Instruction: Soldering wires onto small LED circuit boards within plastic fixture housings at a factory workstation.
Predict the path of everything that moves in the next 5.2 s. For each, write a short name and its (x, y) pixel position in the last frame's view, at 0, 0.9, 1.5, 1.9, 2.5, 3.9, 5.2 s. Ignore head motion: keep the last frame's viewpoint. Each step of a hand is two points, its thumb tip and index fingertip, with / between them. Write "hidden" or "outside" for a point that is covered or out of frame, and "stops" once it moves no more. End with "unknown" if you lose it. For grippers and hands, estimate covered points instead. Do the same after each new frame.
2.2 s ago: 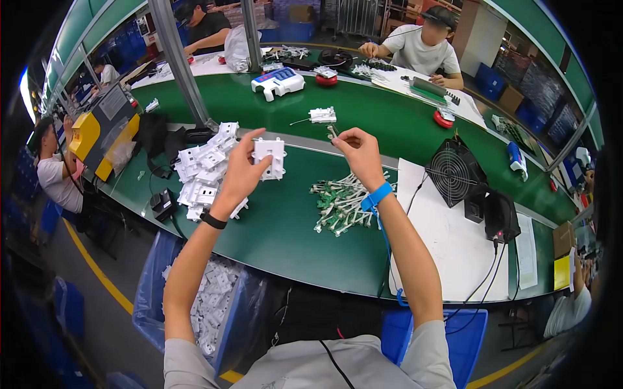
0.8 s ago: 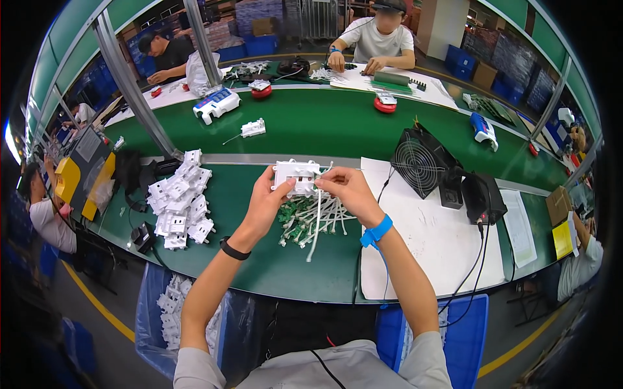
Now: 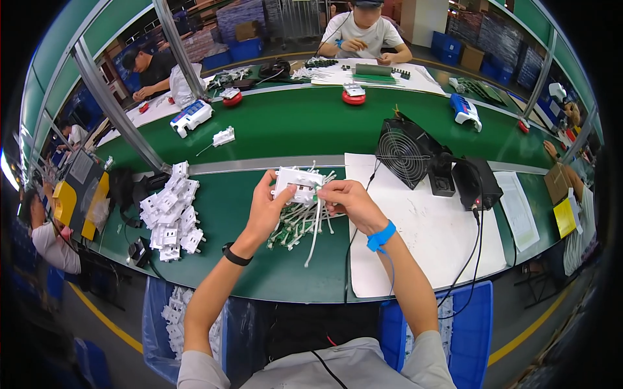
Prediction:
white plastic housing: (298, 185) (306, 191) (321, 200) (366, 169) (379, 197) (385, 207) (380, 196)
small green circuit board with white wire: (317, 222) (343, 216) (360, 225) (382, 173) (387, 194) (370, 232) (388, 196)
black soldering iron: (465, 173) (465, 173) (465, 173) (465, 173) (465, 173) (464, 170) (432, 192)
left hand: (294, 183)/(287, 179) (305, 190)/(300, 182) (331, 202)/(328, 192) (376, 168)/(372, 163) (387, 194)/(387, 185) (389, 208)/(384, 195) (372, 209)/(386, 191)
right hand: (317, 193)/(318, 197) (328, 185)/(326, 189) (338, 197)/(340, 193) (377, 198)/(376, 187) (419, 193)/(420, 201) (458, 160)/(459, 160) (429, 194)/(428, 194)

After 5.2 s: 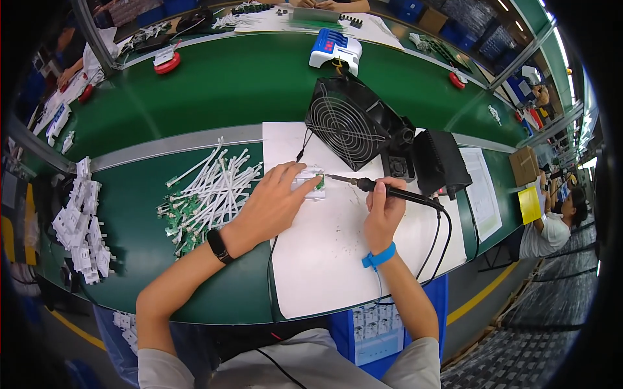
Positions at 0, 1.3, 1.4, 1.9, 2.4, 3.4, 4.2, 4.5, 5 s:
white plastic housing: (309, 183) (292, 186) (292, 185) (286, 181) (302, 180) (313, 181) (319, 183) (319, 182) (324, 183)
small green circuit board with white wire: (319, 183) (306, 188) (306, 188) (302, 182) (313, 171) (323, 170) (327, 171) stops
black soldering iron: (384, 189) (382, 197) (382, 197) (392, 195) (387, 200) (369, 194) (378, 199) (377, 203) (395, 210)
left hand: (298, 199)/(316, 177) (285, 197)/(310, 181) (286, 197)/(310, 181) (293, 197)/(308, 178) (314, 200)/(316, 176) stops
right hand: (377, 182)/(377, 181) (368, 193)/(368, 192) (367, 193)/(367, 193) (366, 190)/(370, 188) (360, 186)/(370, 189) (351, 185)/(360, 190) (370, 188)/(378, 198) (366, 190)/(374, 199) (391, 198)/(396, 210)

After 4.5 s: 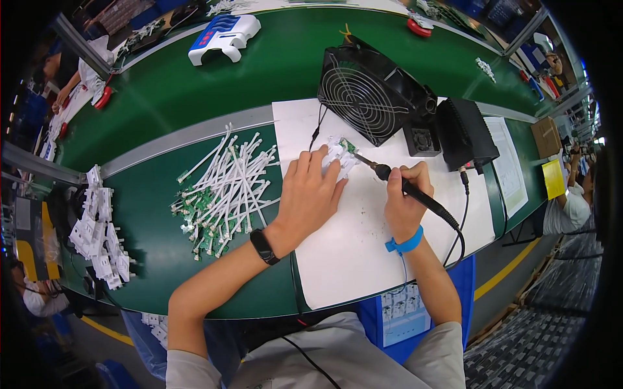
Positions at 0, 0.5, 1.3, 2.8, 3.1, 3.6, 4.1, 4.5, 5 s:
white plastic housing: (340, 158) (337, 157) (314, 160) (98, 123) stops
small green circuit board with white wire: (348, 147) (345, 146) (321, 151) (90, 149) stops
black soldering iron: (405, 186) (426, 193) (446, 113) (453, 135) stops
white plastic housing: hidden hidden hidden hidden hidden hidden (87, 214) (83, 206) (106, 256)
small green circuit board with white wire: hidden hidden hidden hidden hidden (239, 134) (220, 129) (220, 142) (146, 249)
left hand: (339, 181)/(337, 162) (340, 182)/(337, 162) (345, 181)/(339, 164) (206, 112)/(186, 85) (137, 195)/(122, 170) (120, 261)/(101, 232) (109, 235)/(89, 212) (91, 213)/(77, 196) (132, 286)/(90, 204)
right hand: (390, 168)/(400, 177) (418, 176)/(423, 188) (435, 98)/(439, 109) (341, 225)/(338, 219) (241, 197)/(242, 186) (235, 136)/(244, 129) (213, 136)/(221, 123) (214, 148)/(221, 135) (151, 256)/(140, 238)

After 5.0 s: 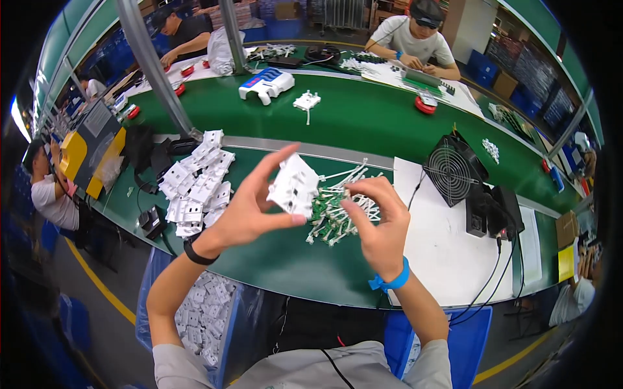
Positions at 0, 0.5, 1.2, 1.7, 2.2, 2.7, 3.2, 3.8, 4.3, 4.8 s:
black soldering iron: (498, 207) (498, 207) (498, 207) (498, 207) (498, 207) (498, 207) (499, 209) (512, 239) (473, 227) (469, 226)
white plastic housing: (293, 187) (327, 243) (343, 254) (362, 255) (393, 234) (425, 219) (422, 220) (429, 212) (424, 213) (422, 212)
small green circuit board with white wire: (348, 195) (354, 228) (383, 264) (398, 283) (417, 259) (430, 219) (399, 238) (436, 212) (429, 214) (429, 214)
left hand: (303, 220)/(296, 146) (323, 200)/(353, 228) (353, 214)/(363, 253) (378, 210)/(367, 265) (405, 228)/(400, 227) (432, 218)/(428, 216) (429, 216)/(426, 202) (431, 219)/(433, 193) (415, 223)/(426, 206) (415, 225)/(428, 208)
right hand: (345, 202)/(350, 186) (359, 237)/(361, 221) (361, 245)/(367, 232) (389, 249)/(383, 240) (421, 232)/(422, 221) (422, 243)/(422, 234) (489, 200)/(496, 205) (512, 231)/(513, 234) (470, 221)/(470, 223) (464, 221)/(465, 222)

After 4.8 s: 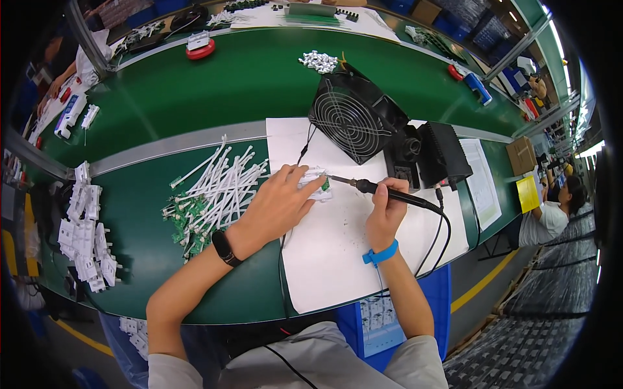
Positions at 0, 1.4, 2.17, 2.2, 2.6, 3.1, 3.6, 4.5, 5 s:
black soldering iron: (386, 192) (383, 203) (385, 197) (384, 197) (379, 198) (385, 191) (391, 200) (459, 190) (436, 156)
white plastic housing: (313, 184) (316, 178) (332, 177) (331, 177) (326, 176) (326, 176) (324, 175) (323, 173) (318, 177)
small green circuit board with white wire: (324, 184) (339, 177) (342, 168) (341, 168) (333, 165) (334, 165) (332, 165) (329, 165) (327, 167)
left hand: (308, 201)/(320, 177) (290, 193)/(315, 174) (321, 202)/(324, 178) (321, 203)/(325, 179) (325, 205)/(324, 183) stops
right hand: (379, 183)/(380, 184) (365, 195)/(371, 195) (369, 193)/(382, 189) (368, 193)/(381, 190) (363, 189)/(373, 191) (372, 182)/(378, 185) (384, 190)/(388, 195) (463, 180)/(461, 185) (419, 144)/(425, 145)

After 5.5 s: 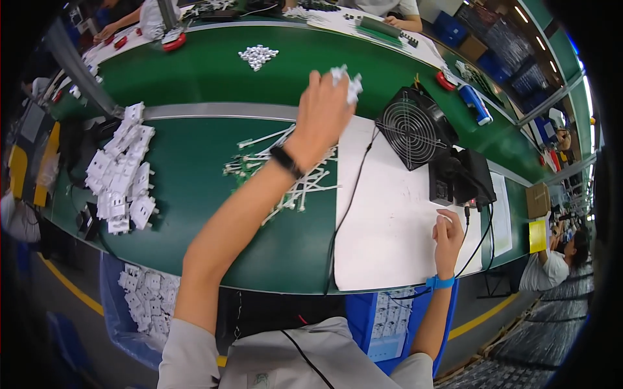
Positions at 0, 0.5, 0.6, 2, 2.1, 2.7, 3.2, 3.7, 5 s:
white plastic housing: (346, 86) (213, 72) stops
small green circuit board with white wire: (327, 132) (184, 90) stops
white plastic housing: hidden hidden (131, 138) (192, 163) (197, 169) (226, 180) (242, 190) (246, 193) (358, 189)
small green circuit board with white wire: hidden hidden (260, 162) (212, 166) (215, 170) (238, 178) (254, 190) (268, 182) (342, 215)
left hand: (349, 106)/(345, 73) (177, 133)/(163, 108) (146, 146)/(130, 129) (188, 180)/(191, 127) (192, 184)/(197, 132) (217, 195)/(230, 149) (229, 202)/(249, 161) (254, 201)/(257, 156) (364, 185)/(366, 158)
right hand: (438, 215)/(436, 210) (304, 184)/(305, 178) (264, 163)/(264, 156) (215, 164)/(224, 163) (219, 167)/(228, 167) (244, 182)/(250, 182) (258, 191)/(263, 193) (271, 189)/(270, 182) (456, 165)/(457, 165)

